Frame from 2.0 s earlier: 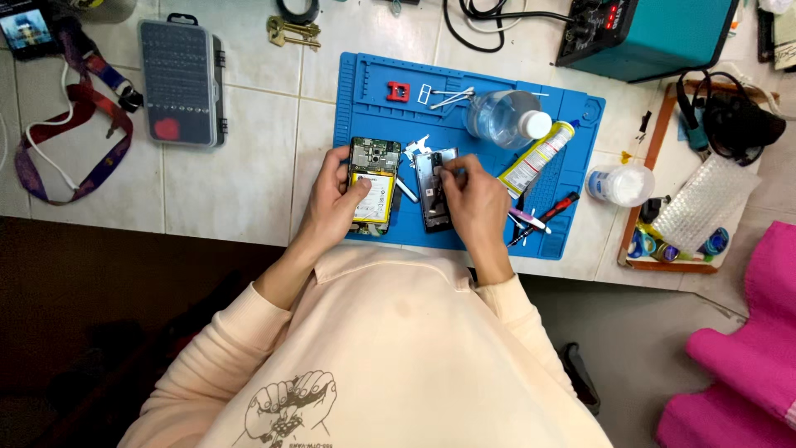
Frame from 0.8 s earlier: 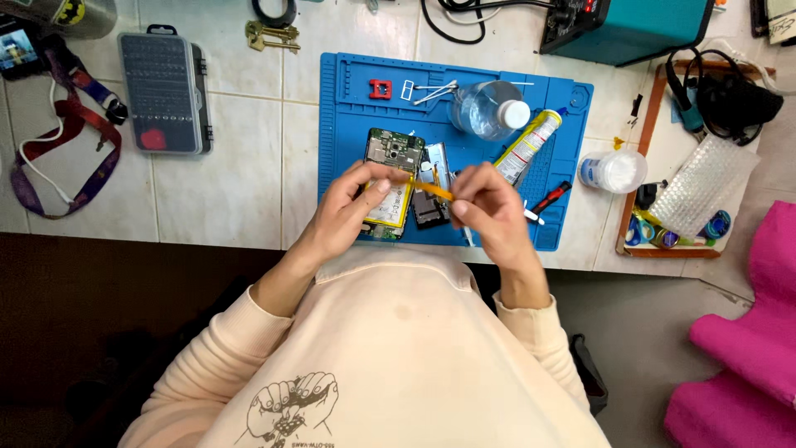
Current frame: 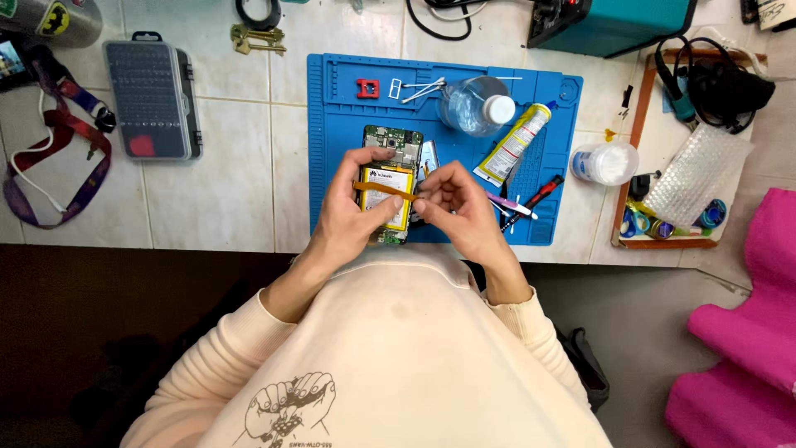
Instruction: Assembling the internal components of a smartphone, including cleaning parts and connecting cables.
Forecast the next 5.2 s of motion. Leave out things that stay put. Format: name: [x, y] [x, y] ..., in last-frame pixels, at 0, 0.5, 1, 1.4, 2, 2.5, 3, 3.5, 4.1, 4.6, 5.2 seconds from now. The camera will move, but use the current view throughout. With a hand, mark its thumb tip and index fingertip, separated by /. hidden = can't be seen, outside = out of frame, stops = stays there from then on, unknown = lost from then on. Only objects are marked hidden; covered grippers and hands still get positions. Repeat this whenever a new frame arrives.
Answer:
opened smartphone with yellow-edged battery: [388, 184] [390, 186] [395, 188] [404, 183] [403, 184] [415, 184] [415, 188] [415, 187] [401, 184] stops
orange and black flex cable: [384, 189] [387, 192] [390, 192] [401, 188] [395, 184] [405, 189] [404, 192] [404, 191] [389, 186] stops
pink and purple toothbrush: [504, 202] [504, 202] [489, 194] [492, 198] [472, 219] [469, 204] [440, 202] [443, 199] [496, 199] [468, 173] [480, 194]
white cotton swab: hidden hidden [454, 183] [454, 183] [454, 183] [454, 183] [454, 183] [454, 183] [454, 183] [447, 178] [449, 209]
left hand: [400, 204]/[386, 156] [404, 202]/[388, 158] [412, 204]/[397, 163] [419, 202]/[406, 159] [418, 200]/[399, 156] [431, 200]/[376, 102] [430, 206]/[364, 109] [428, 202]/[366, 111] [411, 202]/[357, 121] [415, 200]/[356, 114] [416, 205]/[365, 120]
right hand: [416, 206]/[422, 186] [442, 193]/[450, 181] [486, 209]/[495, 203] [495, 204]/[498, 199] [475, 225]/[473, 218] [481, 209]/[474, 199] [452, 206]/[446, 194] [458, 208]/[453, 195] [497, 214]/[504, 208] [454, 184]/[462, 185] [455, 215]/[451, 205]

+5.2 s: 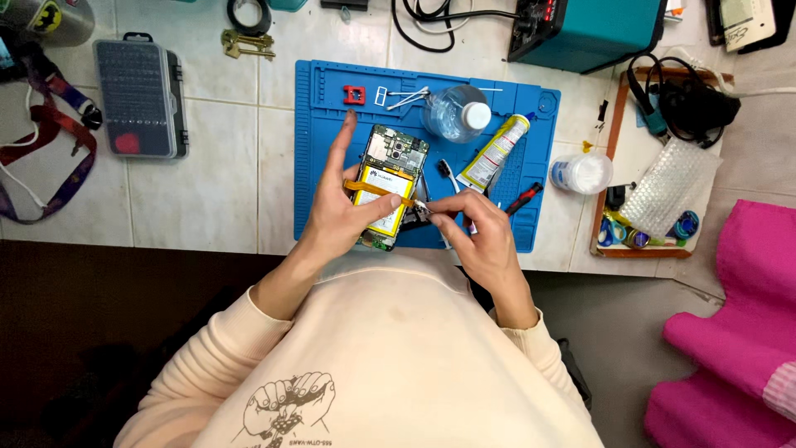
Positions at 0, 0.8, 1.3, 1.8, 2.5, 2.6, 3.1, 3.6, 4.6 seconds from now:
pink and purple toothbrush: [460, 195] [460, 195] hidden hidden [464, 201] [467, 199] [472, 212] [455, 221] [480, 200]
white cotton swab: [429, 209] [432, 206] [375, 198] [377, 191] [430, 197] [437, 198] [471, 202] stops
right hand: [435, 216]/[431, 206] [437, 211]/[435, 201] [383, 197]/[379, 195] [386, 191]/[381, 190] [455, 208]/[467, 210] [461, 206]/[472, 208] [463, 219]/[462, 212] [451, 223]/[447, 213] [483, 208]/[486, 200]

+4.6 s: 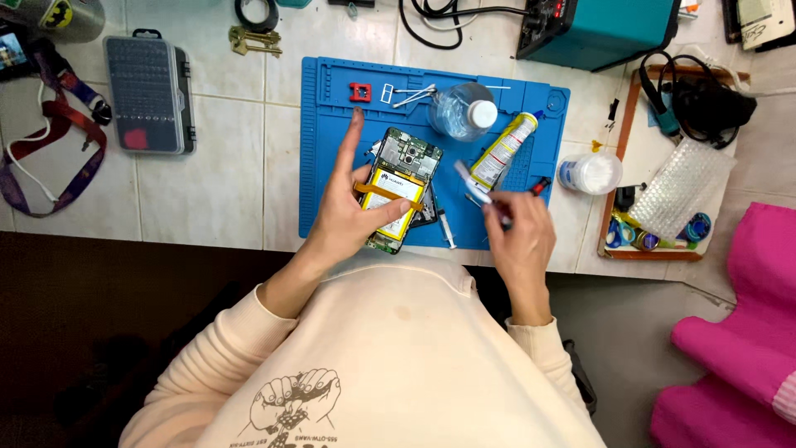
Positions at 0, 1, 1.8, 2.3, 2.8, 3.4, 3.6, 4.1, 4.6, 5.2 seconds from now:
opened smartphone with yellow-edged battery: [397, 190] [405, 194] [402, 207] [406, 206] [395, 205] [397, 209] [398, 211] [399, 212] [407, 218] [406, 220]
orange and black flex cable: [387, 194] [493, 216] [440, 196] [429, 195] [428, 213] [428, 225] [427, 224] [425, 227] [426, 240] [423, 241]
pink and purple toothbrush: [485, 198] [462, 204] stops
left hand: [410, 210]/[358, 117] [417, 213]/[378, 121] [422, 215]/[400, 155] [418, 209]/[402, 161] [409, 197]/[391, 161] [421, 210]/[394, 161] [423, 213]/[397, 164] [424, 216]/[402, 171] [428, 225]/[415, 175] [425, 223]/[413, 168]
right hand: [488, 206]/[492, 198] [501, 219]/[506, 214] [444, 203]/[453, 192] [433, 200]/[443, 200] [436, 217]/[451, 222] [423, 240]/[433, 252] [420, 241]/[431, 253] [419, 247]/[437, 251] [436, 210]/[449, 200] [435, 211]/[453, 202]

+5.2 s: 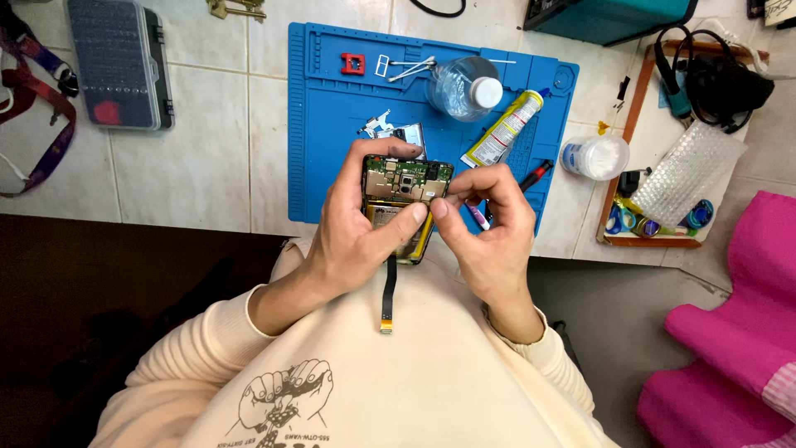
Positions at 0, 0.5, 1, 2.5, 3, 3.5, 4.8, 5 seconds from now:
opened smartphone with yellow-edged battery: [402, 209] [403, 211] [403, 208] [399, 184] [397, 185] [396, 182] stops
orange and black flex cable: [419, 233] [419, 237] [417, 235] [423, 207] [425, 207] [426, 204] [425, 198] [428, 196]
left hand: [422, 214]/[410, 153] [420, 216]/[412, 155] [416, 217]/[408, 166] [419, 175]/[398, 112] [424, 194]/[379, 83] [426, 190]/[372, 79] [426, 184]/[365, 72] [428, 184]/[367, 77]
right hand: [433, 200]/[452, 190] [432, 203]/[453, 191] [435, 204]/[453, 194] [435, 227]/[434, 204] [441, 254]/[440, 206] [425, 247]/[439, 204] [436, 247]/[441, 205] [432, 247]/[438, 203]

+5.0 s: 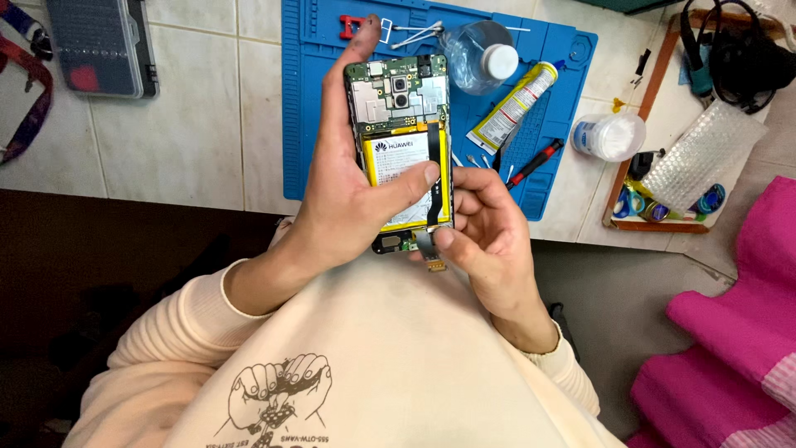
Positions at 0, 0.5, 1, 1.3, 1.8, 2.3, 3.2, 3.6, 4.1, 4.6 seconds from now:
opened smartphone with yellow-edged battery: [402, 154] [406, 155] [409, 154] [404, 150] [396, 147] [381, 138] [454, 199] [465, 214] [469, 232] [467, 247]
orange and black flex cable: [435, 177] [439, 177] [444, 175] [440, 169] [436, 170] [422, 156] [440, 187] [450, 220] [449, 244] [434, 259]
left hand: [437, 163]/[370, 39] [434, 167]/[372, 36] [447, 179]/[371, 27] [438, 171]/[359, 22] [441, 169]/[337, 27] [426, 168]/[304, 26] [415, 211]/[425, 188] [450, 262]/[428, 232] [447, 284]/[432, 252] [444, 237]/[436, 209]
right hand: [438, 232]/[445, 184] [436, 229]/[446, 186] [434, 230]/[449, 187] [437, 231]/[442, 184] [440, 229]/[450, 184] [439, 239]/[458, 185] [533, 152]/[519, 114] [474, 208]/[498, 127] [477, 219]/[486, 171] [460, 235]/[493, 212]

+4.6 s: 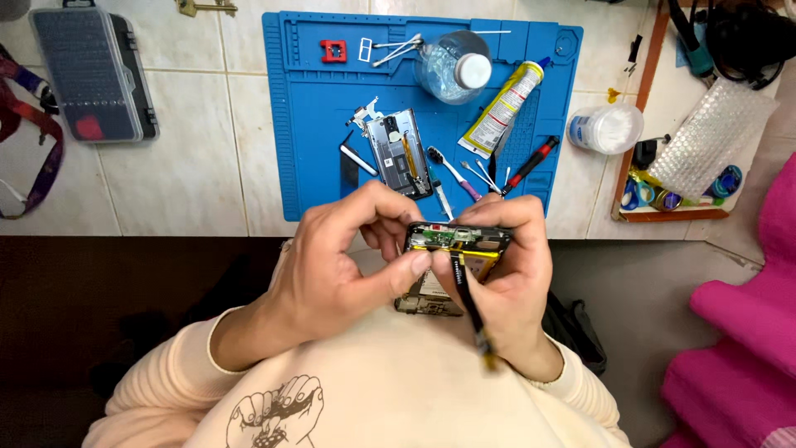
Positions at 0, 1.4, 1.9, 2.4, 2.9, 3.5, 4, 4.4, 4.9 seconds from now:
opened smartphone with yellow-edged battery: [449, 265] [437, 260] [434, 264] [434, 264] [437, 258] [453, 181] [419, 154] [416, 152] [423, 180]
orange and black flex cable: [417, 279] [409, 266] [407, 269] [410, 265] [412, 256] [460, 152] [455, 150] [452, 156] [456, 191]
left hand: [423, 257]/[415, 230] [412, 234]/[415, 223] [412, 237]/[411, 225] [417, 227]/[413, 224] [424, 216]/[418, 210] [359, 179]/[399, 161] [376, 164]/[396, 131] [413, 190]/[411, 136] [429, 213]/[407, 94]
right hand: [441, 253]/[474, 226] [438, 246]/[460, 209] [435, 248]/[456, 212] [475, 227]/[453, 209] [471, 220]/[451, 202] [530, 177]/[528, 160] [449, 223]/[488, 142] [432, 224]/[472, 158] [446, 219]/[453, 178]

